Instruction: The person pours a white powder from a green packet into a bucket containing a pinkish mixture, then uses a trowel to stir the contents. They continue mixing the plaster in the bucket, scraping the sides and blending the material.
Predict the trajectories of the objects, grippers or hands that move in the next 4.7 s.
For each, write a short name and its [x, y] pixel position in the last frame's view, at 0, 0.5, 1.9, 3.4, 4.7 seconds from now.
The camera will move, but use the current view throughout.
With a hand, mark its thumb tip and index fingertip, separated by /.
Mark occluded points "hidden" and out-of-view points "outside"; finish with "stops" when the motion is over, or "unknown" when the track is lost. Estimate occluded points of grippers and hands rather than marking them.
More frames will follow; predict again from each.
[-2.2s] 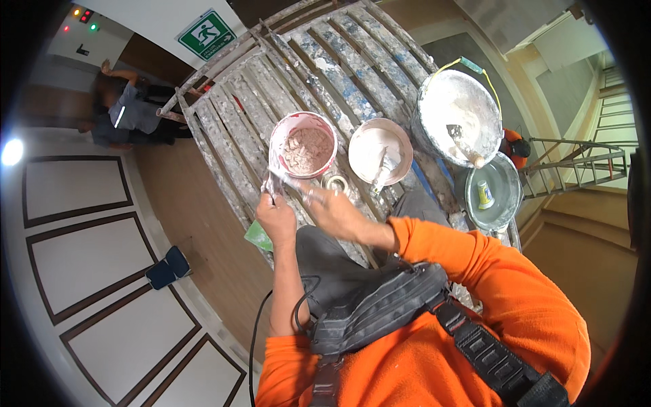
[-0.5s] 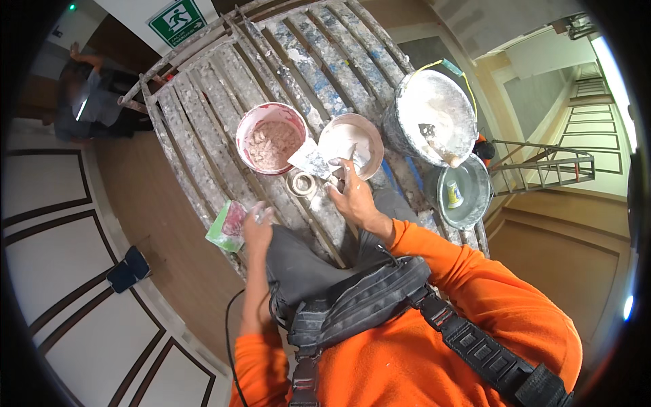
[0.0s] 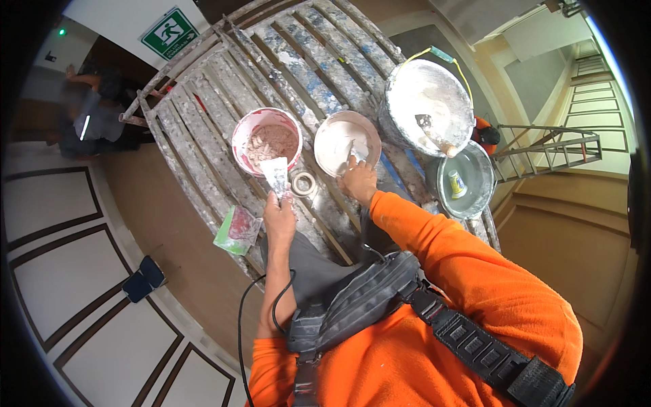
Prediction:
small putty knife: [277, 179] [263, 173] [267, 155] [284, 146] [284, 146]
putty knife with thick plaster-caked handle: [357, 154] [308, 166] [354, 169] [363, 167] hidden
left hand: [285, 193]/[288, 189] [275, 189]/[271, 188] [268, 167]/[259, 160] [223, 201]/[220, 195] [333, 164]/[332, 161]
right hand: [344, 177]/[356, 159] [330, 196]/[325, 170] [364, 187]/[373, 166] [388, 194]/[389, 185] [460, 185]/[463, 185]

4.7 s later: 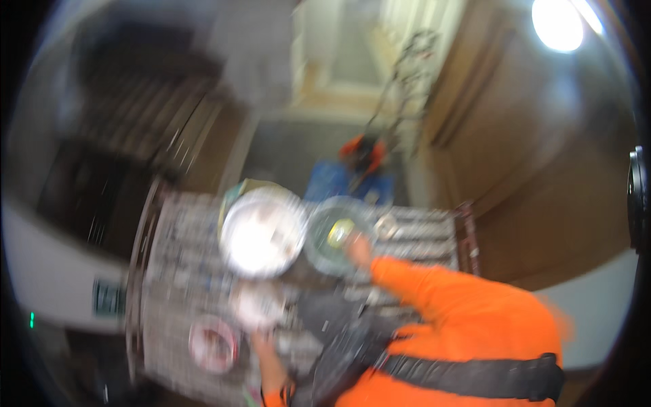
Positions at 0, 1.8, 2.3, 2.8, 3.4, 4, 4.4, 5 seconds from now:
yellow plastic cup: [341, 233] hidden hidden hidden [335, 246] [333, 243] [338, 235] [338, 231]
left hand: [266, 321]/[265, 318] [512, 169]/[511, 153] [457, 174]/[457, 160] [287, 293]/[282, 287] [274, 381]/[270, 377] [276, 376]/[275, 378] [271, 365]/[272, 367] [278, 366]/[276, 366]

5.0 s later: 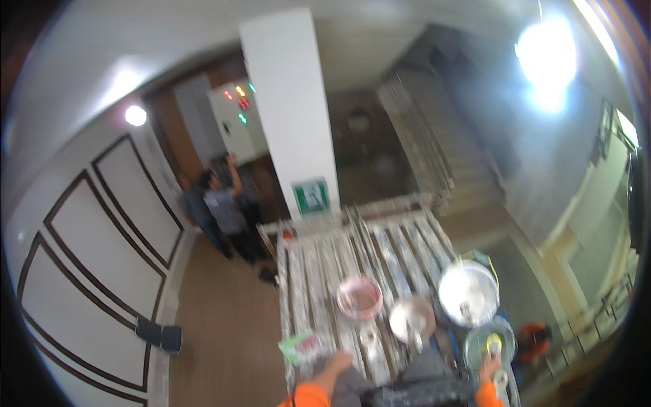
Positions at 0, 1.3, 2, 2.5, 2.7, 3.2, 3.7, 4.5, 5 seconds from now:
yellow plastic cup: [493, 346] [414, 328] [403, 334] [485, 338] [485, 342] [470, 352] [497, 344] [402, 339] [413, 340]
right hand: [488, 357]/[491, 352] [416, 325]/[418, 324] [407, 323]/[411, 331] [485, 342]/[491, 340] [485, 347]/[489, 343] [473, 357]/[472, 354] [494, 356]/[497, 351] [405, 330]/[411, 331] [427, 334]/[429, 337]

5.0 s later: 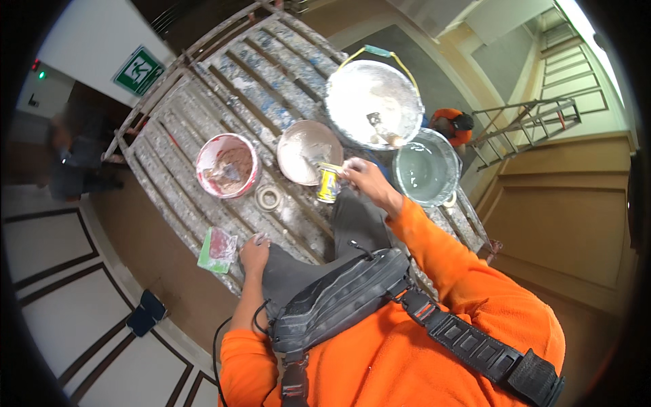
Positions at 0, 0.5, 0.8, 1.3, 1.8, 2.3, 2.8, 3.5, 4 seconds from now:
putty knife with thick plaster-caked handle: [316, 168] [316, 168] [323, 172] [327, 182] [325, 185] [309, 184] [308, 196] [305, 198] [300, 195]
yellow plastic cup: [329, 183] [428, 175] [420, 183] stops
wooden-handled metal trowel: [379, 125] [379, 125] [379, 125] [383, 119] [378, 128] [375, 129] [387, 128] [389, 122] [337, 139]
left hand: [267, 240]/[261, 235] [329, 186]/[331, 197] [334, 186]/[336, 194] [328, 198]/[332, 208] [332, 198]/[331, 200] [311, 199]/[311, 200] [308, 218]/[308, 215] [307, 221]/[306, 216] [303, 221]/[302, 216]
right hand: [343, 172]/[347, 175] [431, 187]/[433, 177] [408, 145]/[413, 133] [397, 120]/[397, 118] [381, 127]/[387, 127] [382, 125]/[387, 133] [401, 136]/[400, 145] [403, 142]/[400, 148] [367, 176]/[362, 168]

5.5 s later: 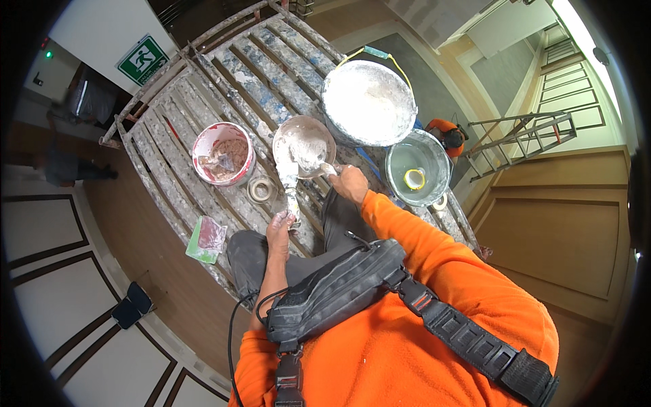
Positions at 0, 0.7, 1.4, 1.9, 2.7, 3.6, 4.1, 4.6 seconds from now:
wooden-handled metal trowel: [313, 158] [324, 150] [390, 99] [374, 130] [385, 119] [319, 146] [314, 156] [323, 155]
right hand: [331, 176]/[333, 169] [356, 177]/[347, 160] [405, 116]/[403, 108] [380, 127]/[386, 136] [403, 139]/[400, 146] [340, 169]/[339, 163] [333, 172]/[333, 164] [341, 174]/[341, 162]

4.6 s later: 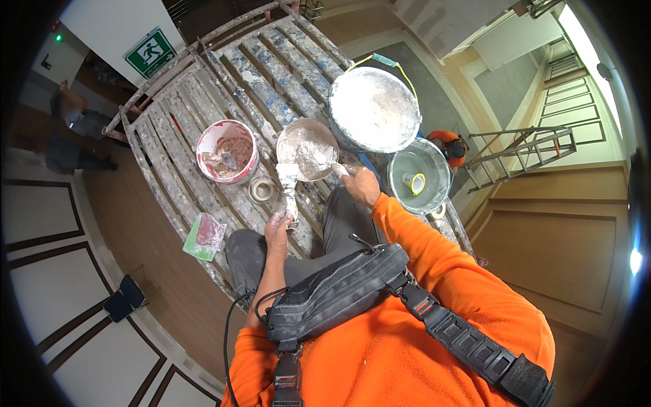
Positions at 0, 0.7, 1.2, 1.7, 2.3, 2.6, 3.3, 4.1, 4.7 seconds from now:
wooden-handled metal trowel: [325, 159] [335, 155] [309, 160] [327, 160] [321, 161] [320, 140] [338, 155] [364, 120] [388, 125]
right hand: [343, 178]/[343, 167] [351, 179]/[352, 163] [337, 183]/[330, 167] [355, 181]/[348, 167] [353, 182]/[345, 168] [342, 164]/[337, 150] [371, 177]/[369, 166] [370, 128]/[377, 131] [404, 144]/[404, 149]

